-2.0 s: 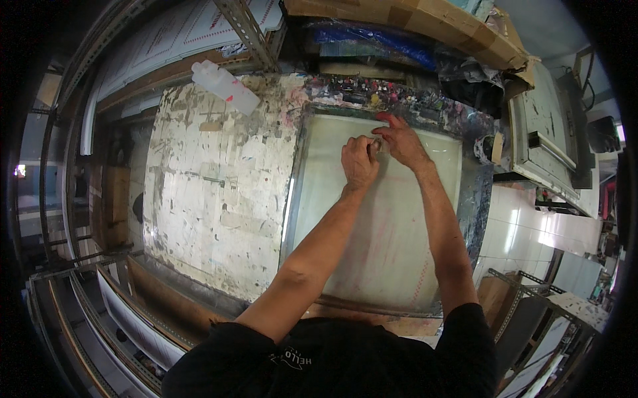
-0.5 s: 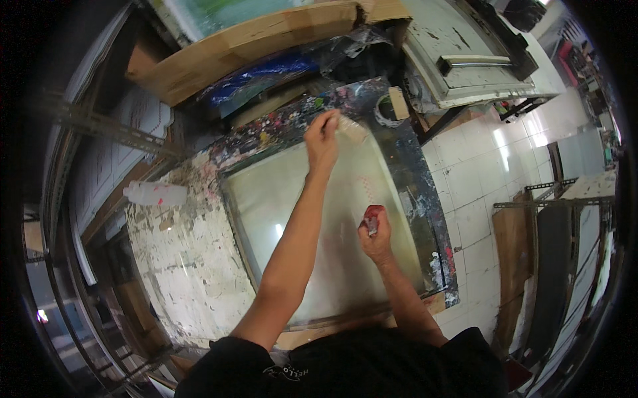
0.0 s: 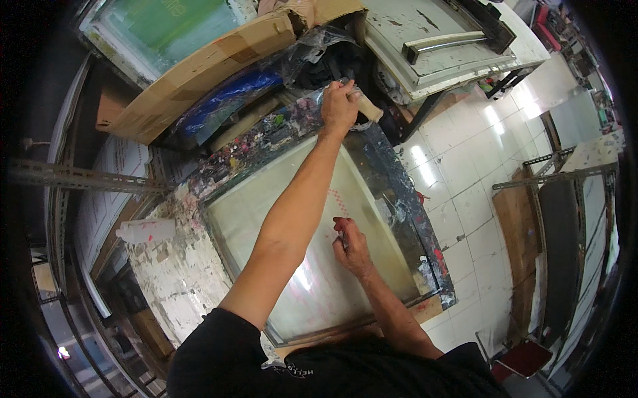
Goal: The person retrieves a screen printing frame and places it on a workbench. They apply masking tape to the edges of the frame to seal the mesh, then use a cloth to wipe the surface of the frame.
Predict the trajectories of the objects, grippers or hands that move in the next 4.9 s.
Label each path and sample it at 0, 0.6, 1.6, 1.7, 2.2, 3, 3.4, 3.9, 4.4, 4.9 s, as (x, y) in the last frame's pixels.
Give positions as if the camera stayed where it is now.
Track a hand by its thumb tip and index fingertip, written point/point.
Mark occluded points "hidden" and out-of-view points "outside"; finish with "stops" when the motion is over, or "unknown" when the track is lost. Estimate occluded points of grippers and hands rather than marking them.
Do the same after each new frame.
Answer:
piece of tan masking tape: (161, 255) (161, 255) (161, 255) (163, 254) (164, 254) (181, 255) (319, 149) (365, 105) stops
crumpled clear tape: (342, 239) (351, 236) hidden hidden hidden (373, 232) (367, 233) (358, 234) (349, 234) (327, 286)
left hand: (358, 95)/(354, 84) (219, 219)/(210, 213) (163, 251)/(164, 252) (163, 251)/(164, 253) (161, 253)/(163, 254) (176, 255)/(178, 254) (300, 140)/(295, 137) (351, 92)/(341, 86) (308, 257)/(300, 251) (308, 353)/(300, 346)
right hand: (342, 239)/(337, 221) (352, 238)/(342, 232) (167, 245)/(157, 247) (166, 242)/(159, 245) (175, 246)/(172, 244) (364, 230)/(368, 228) (348, 238)/(350, 221) (337, 240)/(343, 226) (343, 237)/(344, 227) (329, 283)/(316, 274)

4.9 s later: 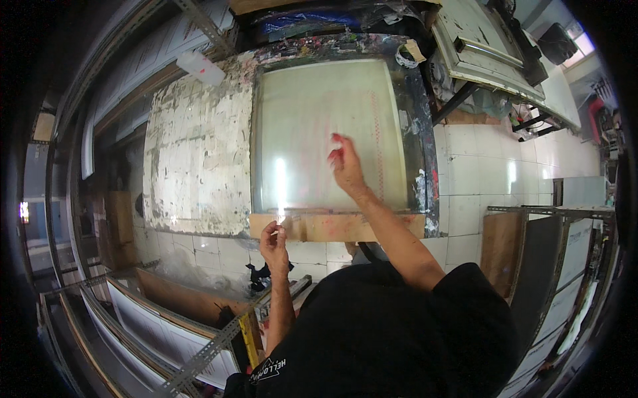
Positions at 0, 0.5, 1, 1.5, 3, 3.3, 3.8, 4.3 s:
crumpled clear tape: (337, 155) (364, 242) (449, 188) (437, 154) (427, 151) (413, 149) stops
left hand: (282, 229)/(277, 222) (295, 286)/(289, 282) (302, 302)/(297, 301) (323, 234)/(309, 231) (341, 206)/(322, 216) stops
right hand: (339, 155)/(335, 138) (361, 248)/(359, 238) (440, 184)/(446, 181) (431, 147)/(430, 146) (424, 156)/(424, 149) (415, 154)/(415, 148) stops

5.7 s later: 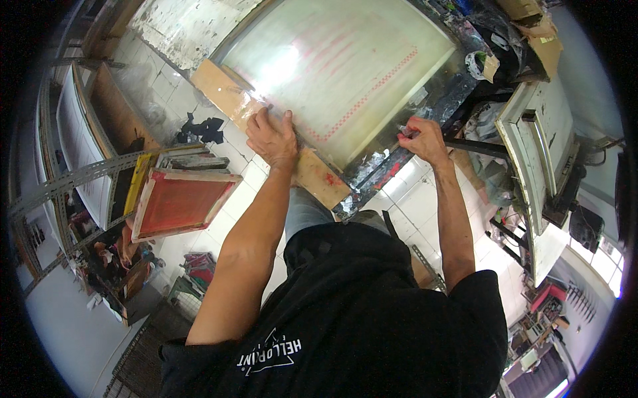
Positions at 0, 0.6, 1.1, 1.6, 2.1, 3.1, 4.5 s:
crumpled clear tape: (407, 130) (391, 165) (361, 190) (372, 183) (478, 98) (440, 88) (410, 112)
left hand: (290, 115)/(266, 109) (290, 114)/(267, 109) (289, 113)/(266, 108) (287, 113)/(267, 109) (287, 114)/(263, 109) (287, 117)/(263, 112) (235, 68)/(217, 71)
right hand: (402, 136)/(410, 132) (381, 170)/(387, 156) (363, 201)/(360, 195) (366, 188)/(370, 179) (461, 87)/(474, 97) (426, 88)/(442, 87) (397, 115)/(415, 110)

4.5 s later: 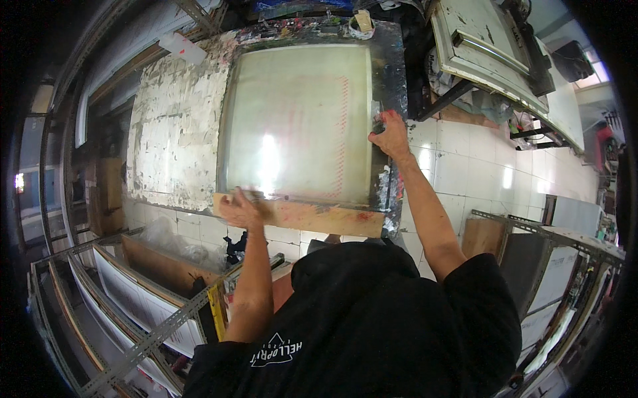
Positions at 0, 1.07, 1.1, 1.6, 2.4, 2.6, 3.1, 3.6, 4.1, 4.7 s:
crumpled clear tape: (379, 124) (390, 124) (391, 124) (391, 125) (392, 124) (400, 129) (387, 138) stops
right hand: (372, 134)/(381, 119) (379, 140)/(389, 115) (380, 140)/(389, 114) (380, 139)/(389, 115) (383, 140)/(391, 115) (388, 138)/(395, 124) (384, 142)/(390, 141) (384, 143)/(391, 138) (387, 138)/(394, 141) (390, 140)/(396, 139)

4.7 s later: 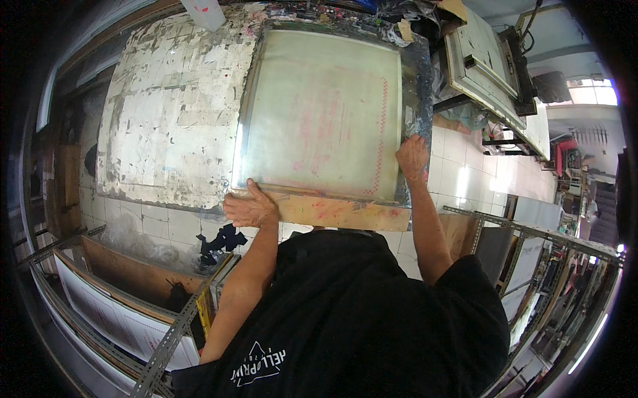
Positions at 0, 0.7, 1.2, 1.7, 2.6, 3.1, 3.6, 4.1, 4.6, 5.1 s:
crumpled clear tape: (409, 137) (409, 137) (413, 140) (412, 136) (422, 124) (415, 129) (424, 122) (425, 135) (418, 141) (415, 151)
right hand: (408, 142)/(414, 142) (405, 145)/(411, 143) (410, 141)/(415, 142) (407, 137)/(414, 141) (418, 129)/(422, 132) (408, 134)/(418, 138) (418, 128)/(420, 127) (418, 133)/(420, 133) (411, 140)/(421, 144) (409, 153)/(421, 158)

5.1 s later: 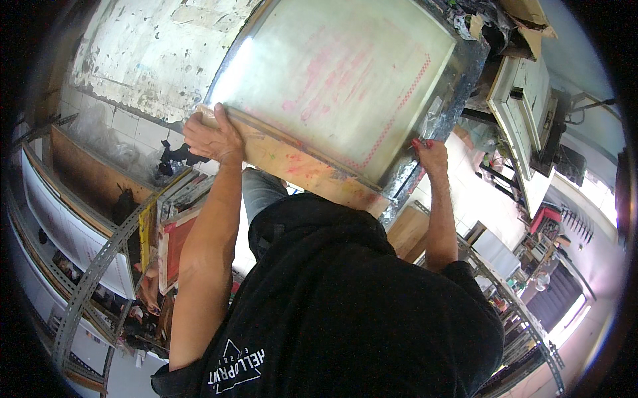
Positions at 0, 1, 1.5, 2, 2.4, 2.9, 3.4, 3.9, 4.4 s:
crumpled clear tape: (421, 143) (423, 143) (420, 149) (414, 147) (418, 155) (412, 158) (413, 159) (414, 158) (408, 168)
right hand: (414, 141)/(422, 152) (413, 142)/(421, 157) (411, 149)/(415, 159) (410, 150)/(421, 155) (418, 153)/(418, 159) (401, 155)/(416, 170) (406, 160)/(411, 170) (407, 161)/(415, 166) (409, 159)/(410, 172)

